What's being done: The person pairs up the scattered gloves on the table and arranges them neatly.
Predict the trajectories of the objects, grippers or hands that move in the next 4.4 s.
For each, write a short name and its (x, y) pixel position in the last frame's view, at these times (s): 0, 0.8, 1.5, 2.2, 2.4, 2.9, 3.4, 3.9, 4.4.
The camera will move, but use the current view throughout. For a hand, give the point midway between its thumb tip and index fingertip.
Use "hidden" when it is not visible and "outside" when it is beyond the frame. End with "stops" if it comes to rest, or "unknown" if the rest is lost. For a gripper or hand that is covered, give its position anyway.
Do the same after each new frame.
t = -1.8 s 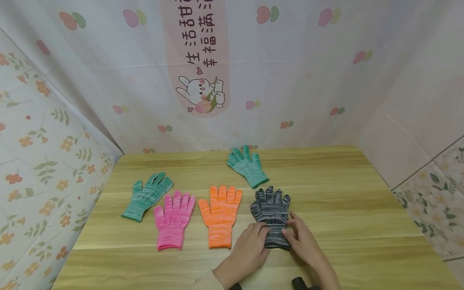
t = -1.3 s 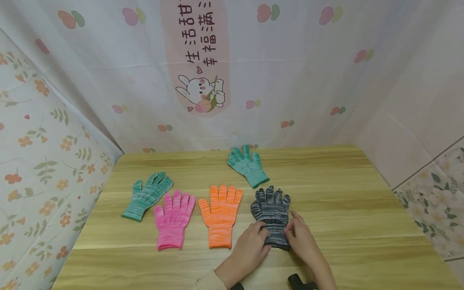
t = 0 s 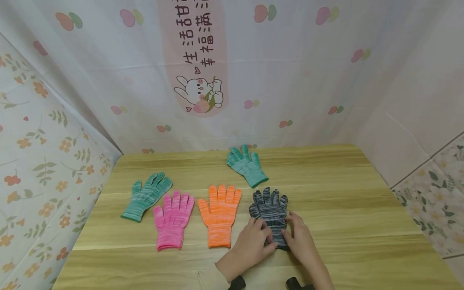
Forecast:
left hand: (274, 244) (263, 199) (262, 206) (279, 209) (279, 207) (272, 227) (269, 226) stops
right hand: (287, 226) (287, 224) (286, 222) (285, 223) (284, 223) (282, 222) (282, 222) (283, 223) (287, 201)

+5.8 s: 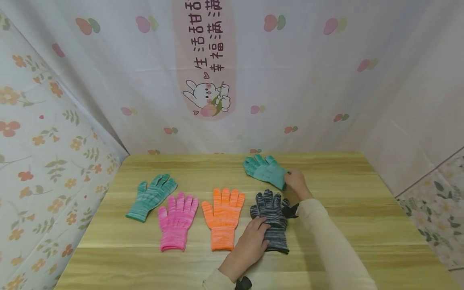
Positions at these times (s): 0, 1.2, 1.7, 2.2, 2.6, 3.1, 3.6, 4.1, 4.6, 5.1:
teal knit glove: (268, 172) (310, 206) (317, 219) (320, 218) (324, 218) (324, 218) (320, 218) stops
left hand: (273, 235) (272, 234) (297, 241) (323, 259) (326, 257) (327, 256) (325, 255) (281, 221) (169, 207) (140, 213)
right hand: (292, 177) (314, 231) (323, 247) (336, 239) (337, 237) (338, 239) (336, 236) (333, 237) stops

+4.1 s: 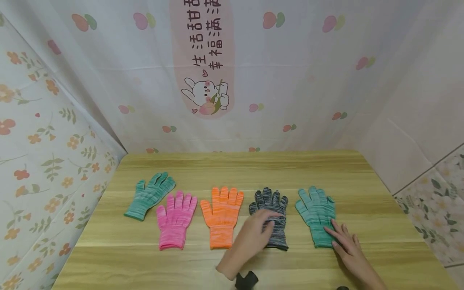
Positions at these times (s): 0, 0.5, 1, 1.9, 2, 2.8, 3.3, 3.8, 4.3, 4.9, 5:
teal knit glove: (149, 196) (149, 196) (150, 194) (179, 165) (199, 161) (334, 182) (322, 212) (323, 214) (322, 214) stops
left hand: (279, 220) (168, 206) (138, 212) (176, 157) (196, 150) (342, 185) (330, 240) (326, 237) (322, 234) stops
right hand: (331, 235) (329, 234) (330, 234) (330, 235) (330, 235) (330, 235) (332, 236) (340, 231) (342, 229) (336, 240) (335, 239)

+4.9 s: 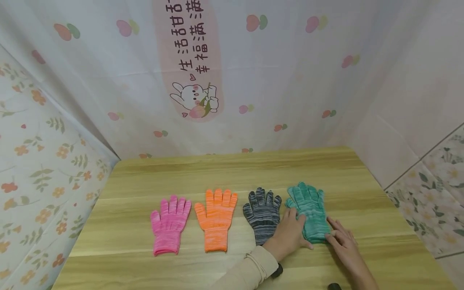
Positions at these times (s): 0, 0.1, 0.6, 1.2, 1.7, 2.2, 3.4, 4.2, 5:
right hand: (328, 238) (328, 237) (331, 225) (304, 197) (298, 195) (306, 189) (296, 191) (316, 188) (326, 200)

